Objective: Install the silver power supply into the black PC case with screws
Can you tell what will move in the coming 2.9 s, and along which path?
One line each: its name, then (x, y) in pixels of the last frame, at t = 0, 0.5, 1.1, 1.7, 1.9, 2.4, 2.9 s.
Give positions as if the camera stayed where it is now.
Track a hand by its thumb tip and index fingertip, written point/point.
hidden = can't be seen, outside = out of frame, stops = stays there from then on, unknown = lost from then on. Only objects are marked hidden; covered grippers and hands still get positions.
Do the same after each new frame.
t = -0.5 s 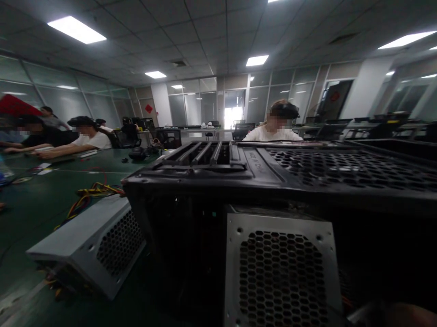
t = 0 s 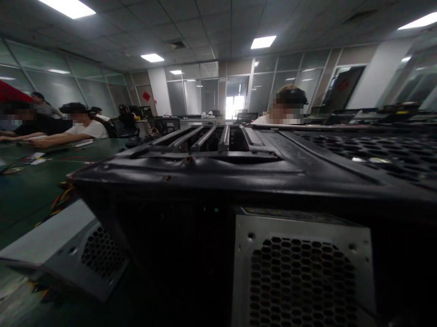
silver power supply: (302, 283) (289, 290) (283, 293) (291, 322) (290, 316) (296, 322) (297, 312)
orange and black screwdriver: hidden (434, 288) outside outside outside outside hidden

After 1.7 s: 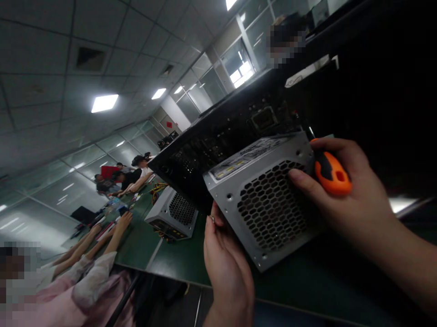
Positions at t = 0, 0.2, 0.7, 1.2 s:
orange and black screwdriver: (326, 165) (325, 167) (335, 170) (350, 169)
small silver screw: (212, 219) (216, 226) (228, 241) (242, 264)
left hand: (208, 215)/(222, 213) (210, 222)/(225, 234) (218, 233)/(233, 253) (232, 252)/(248, 273)
right hand: (288, 171)/(306, 147) (291, 170)/(303, 147) (297, 168)/(306, 148) (315, 164)/(317, 146)

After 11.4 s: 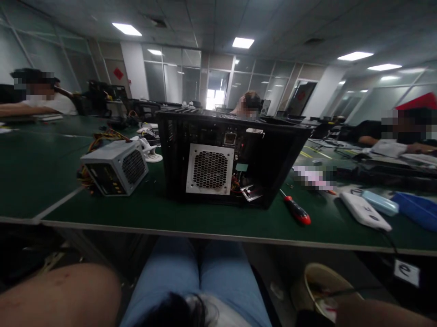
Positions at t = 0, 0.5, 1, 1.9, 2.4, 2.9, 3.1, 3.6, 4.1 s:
silver power supply: (210, 169) (210, 169) (210, 169) (210, 169) (210, 169) (215, 168) (215, 164) (221, 172) (226, 186)
orange and black screwdriver: hidden hidden (269, 193) hidden hidden (238, 171) (241, 167) (249, 173) (254, 191)

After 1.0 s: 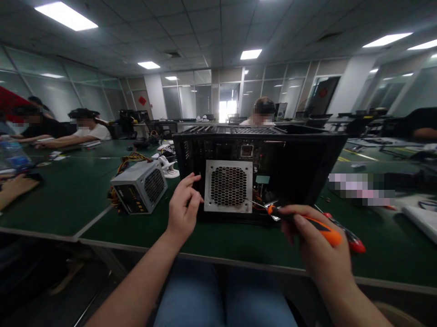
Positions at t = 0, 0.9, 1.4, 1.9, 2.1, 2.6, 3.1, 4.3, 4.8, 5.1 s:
silver power supply: (229, 186) (229, 186) (229, 186) (232, 184) (232, 182) (239, 191) (246, 206) (240, 199) stops
orange and black screwdriver: (300, 218) hidden hidden (259, 187) (261, 183) (272, 190) (280, 211) (291, 250) (235, 247) (252, 269)
left hand: (196, 193)/(201, 203) (207, 191)/(209, 201) (206, 199)/(209, 208) (206, 188)/(211, 198) (208, 186)/(213, 196) (237, 212)/(244, 230) (230, 279)/(234, 288) (201, 169)/(206, 179) stops

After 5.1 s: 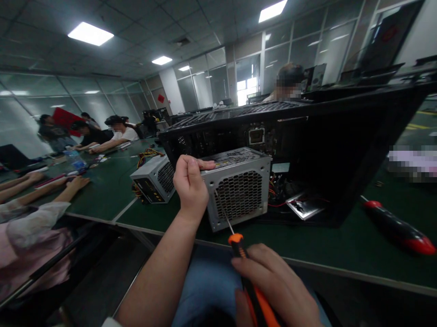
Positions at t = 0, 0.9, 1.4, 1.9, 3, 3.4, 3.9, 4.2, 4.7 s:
orange and black screwdriver: (242, 261) (239, 243) (236, 232) (265, 250) (236, 226) (235, 225) (234, 223) (232, 220) (249, 233)
right hand: (244, 279)/(234, 259) (236, 246)/(228, 240) (234, 236)/(226, 228) (261, 256)/(251, 241) (231, 228)/(224, 219) (231, 227)/(224, 218) (230, 223)/(223, 215) (229, 222)/(222, 212) (244, 234)/(235, 222)

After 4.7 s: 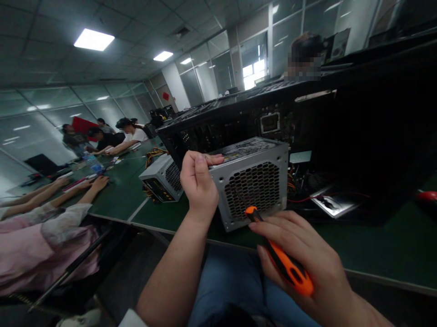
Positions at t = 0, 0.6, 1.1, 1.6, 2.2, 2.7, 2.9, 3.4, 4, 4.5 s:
silver power supply: (250, 183) (250, 182) (249, 180) (248, 181) (249, 181) (248, 175) (248, 174) (245, 172) (242, 176) (243, 179)
orange and black screwdriver: (269, 241) (283, 225) (291, 234) (301, 245) (252, 249) (244, 235) (240, 227) (232, 210) (252, 230) hidden
left hand: (197, 153)/(210, 164) (197, 154)/(210, 165) (197, 154)/(211, 165) (197, 155)/(210, 166) (197, 155)/(211, 166) (198, 154)/(211, 166) (197, 152)/(210, 164) (198, 140)/(210, 151) stops
right hand: (262, 241)/(251, 228) (280, 234)/(275, 216) unknown

